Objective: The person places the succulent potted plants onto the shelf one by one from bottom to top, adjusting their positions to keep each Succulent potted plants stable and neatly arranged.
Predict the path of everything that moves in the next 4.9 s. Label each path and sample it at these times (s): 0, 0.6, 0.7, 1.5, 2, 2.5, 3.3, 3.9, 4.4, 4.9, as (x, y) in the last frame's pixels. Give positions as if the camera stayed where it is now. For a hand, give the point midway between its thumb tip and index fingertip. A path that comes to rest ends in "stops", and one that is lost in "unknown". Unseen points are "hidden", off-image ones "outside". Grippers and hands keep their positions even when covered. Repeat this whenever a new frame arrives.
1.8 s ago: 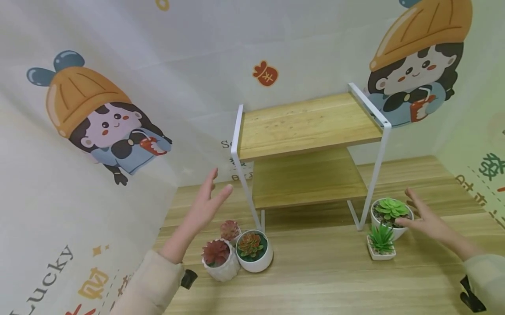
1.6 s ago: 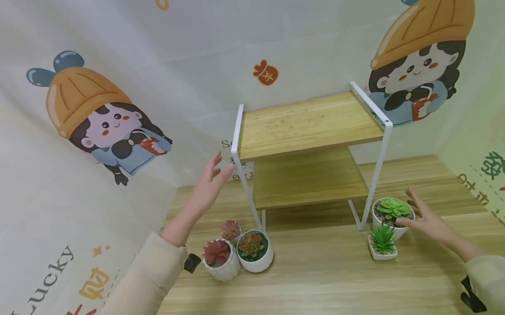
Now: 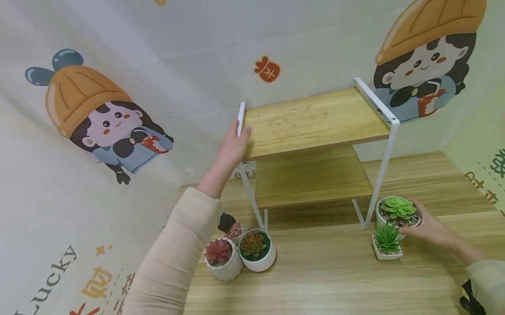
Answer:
green rosette succulent in round white pot: (398, 215) (397, 215) (397, 214) (411, 206) (415, 204) (377, 199) (289, 178) (272, 179) (267, 181) (267, 181)
right hand: (386, 209) (385, 209) (385, 209) (400, 199) (400, 195) (367, 190) (281, 167) (264, 170) (260, 173) (259, 172)

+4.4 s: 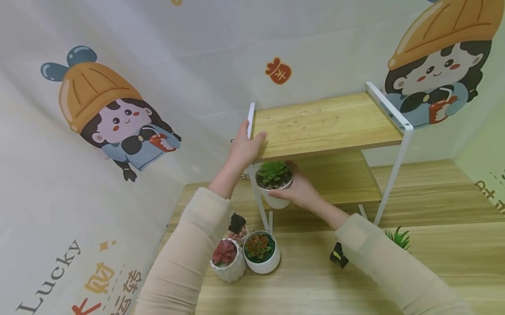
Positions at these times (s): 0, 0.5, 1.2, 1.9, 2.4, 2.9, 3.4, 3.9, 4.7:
spiky green succulent in square white pot: (399, 239) (399, 239) (399, 239) (399, 239) (399, 239) (397, 252) (396, 252) (383, 249) (327, 193)
right hand: (268, 175) (267, 173) (298, 180) (401, 228) (387, 243) (380, 244) (380, 245) (370, 241) (317, 193)

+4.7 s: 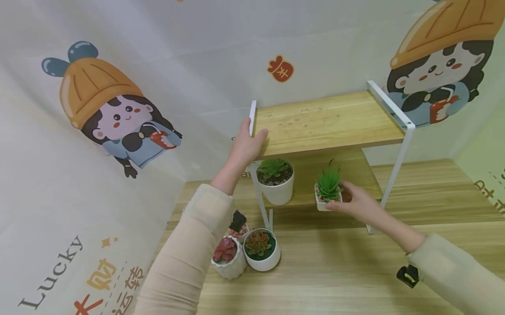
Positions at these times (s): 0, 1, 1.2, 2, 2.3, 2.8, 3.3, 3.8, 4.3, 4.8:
spiky green succulent in square white pot: (328, 191) (315, 182) stops
right hand: (318, 191) (305, 181) (305, 181) (314, 192) (308, 209) (303, 206) (292, 220) (264, 238) (254, 239) (255, 239)

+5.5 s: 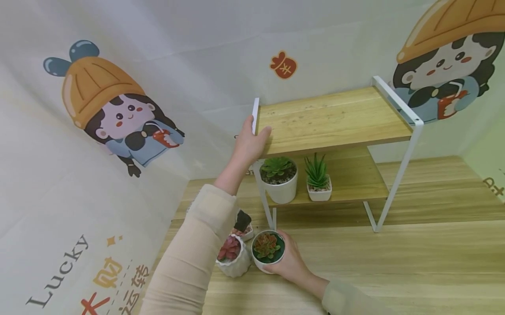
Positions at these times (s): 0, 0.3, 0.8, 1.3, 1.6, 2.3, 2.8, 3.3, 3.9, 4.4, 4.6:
orange-green succulent in wide white pot: (268, 250) (276, 257) (282, 268) (303, 271) (330, 258) (359, 206) (356, 185) (356, 181) (355, 179) (356, 175) (355, 175)
right hand: (263, 241) (270, 247) (277, 256) (295, 258) (323, 247) (350, 197) (348, 176) (349, 172) (348, 169) (349, 165) (349, 164)

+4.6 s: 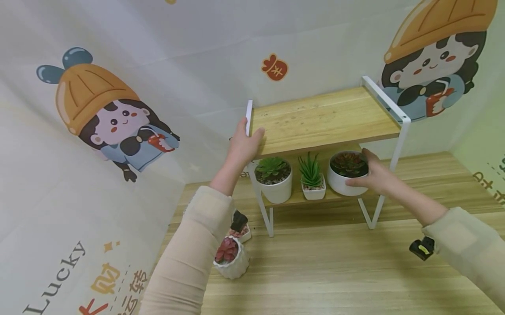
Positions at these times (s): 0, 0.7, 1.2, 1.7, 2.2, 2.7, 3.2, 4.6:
left hand: (247, 125) (247, 124) (248, 124) (248, 124) (248, 124) (245, 124) (215, 182) (224, 246)
right hand: (342, 163) (353, 167) (390, 95) (368, 101) (370, 100) (374, 102) stops

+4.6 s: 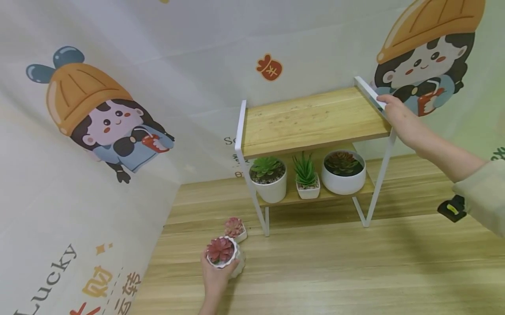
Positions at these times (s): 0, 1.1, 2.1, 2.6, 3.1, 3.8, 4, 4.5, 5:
red succulent in ribbed white pot: (224, 256) (228, 260) (257, 249) (264, 191) (269, 128) (280, 114) stops
left hand: (220, 247) (225, 251) (252, 239) (258, 185) (260, 123) (270, 106) stops

